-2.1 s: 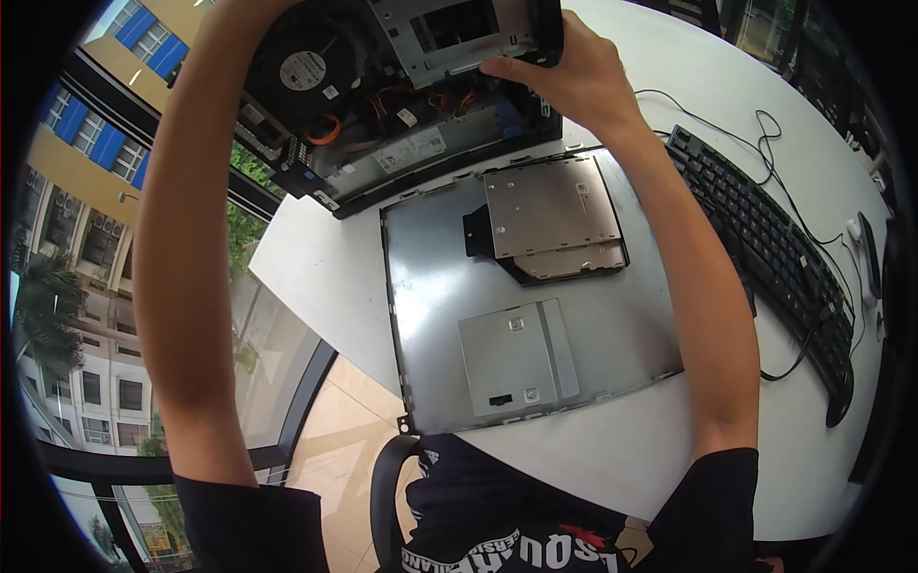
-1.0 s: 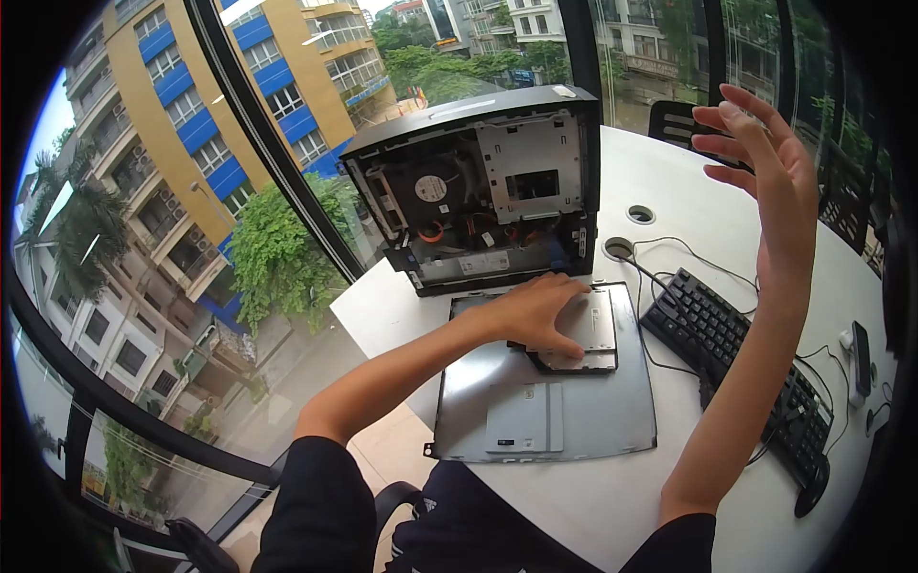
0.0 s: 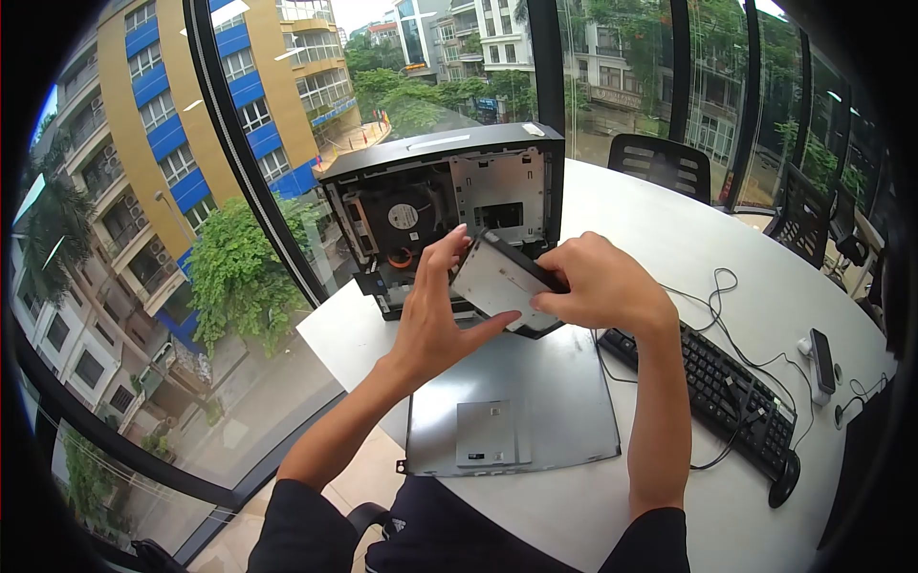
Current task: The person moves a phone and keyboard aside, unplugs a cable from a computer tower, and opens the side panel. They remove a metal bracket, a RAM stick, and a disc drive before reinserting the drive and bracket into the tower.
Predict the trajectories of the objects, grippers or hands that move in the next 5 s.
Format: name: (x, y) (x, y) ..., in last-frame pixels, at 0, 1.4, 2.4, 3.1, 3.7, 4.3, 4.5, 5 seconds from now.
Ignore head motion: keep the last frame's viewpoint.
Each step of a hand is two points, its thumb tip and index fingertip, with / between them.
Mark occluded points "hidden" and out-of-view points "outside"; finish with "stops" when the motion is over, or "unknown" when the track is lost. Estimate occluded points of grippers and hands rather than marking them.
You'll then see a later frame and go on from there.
slim black and silver disc drive: (505, 286) (483, 336) (459, 226) (476, 307) (464, 235) (487, 210) stops
left hand: (509, 315)/(466, 231) (452, 328)/(443, 313) (420, 232)/(420, 219) (465, 263)/(473, 239) (424, 262)/(431, 249) (462, 219)/(435, 197) (460, 214)/(435, 194) (454, 213)/(438, 194)
right hand: (544, 305)/(550, 289) (519, 293)/(523, 290) (576, 207)/(582, 192) (508, 281)/(504, 249) (520, 247)/(524, 229) (568, 213)/(581, 190) (571, 210)/(582, 188) (564, 215)/(575, 192)

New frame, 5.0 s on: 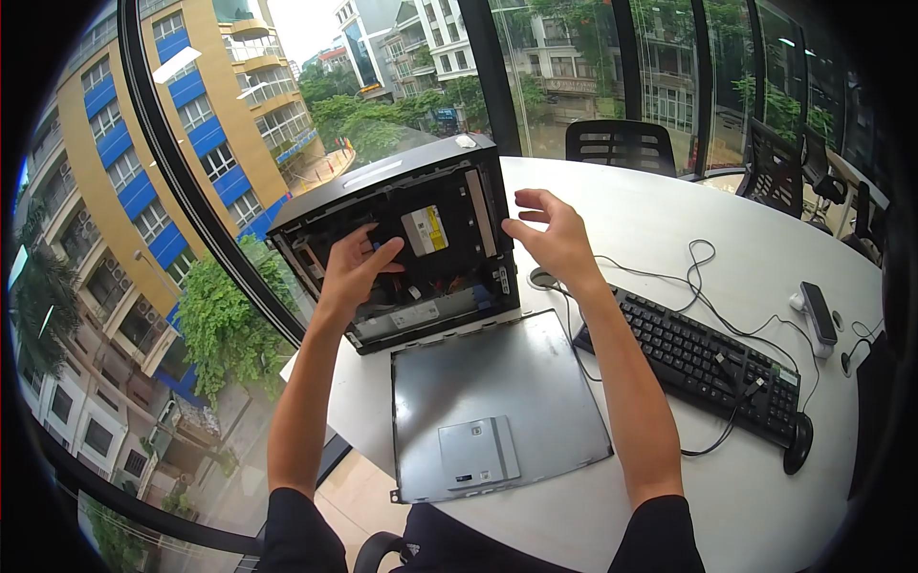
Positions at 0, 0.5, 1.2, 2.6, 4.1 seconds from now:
left hand: (398, 243)/(384, 224) (400, 241)/(389, 223) (406, 236)/(380, 216) (440, 212)/(417, 156) (487, 486)/(484, 424)
right hand: (509, 224)/(521, 196) (502, 232)/(513, 206) (486, 236)/(510, 190) (462, 254)/(503, 218) (538, 175)/(564, 138)

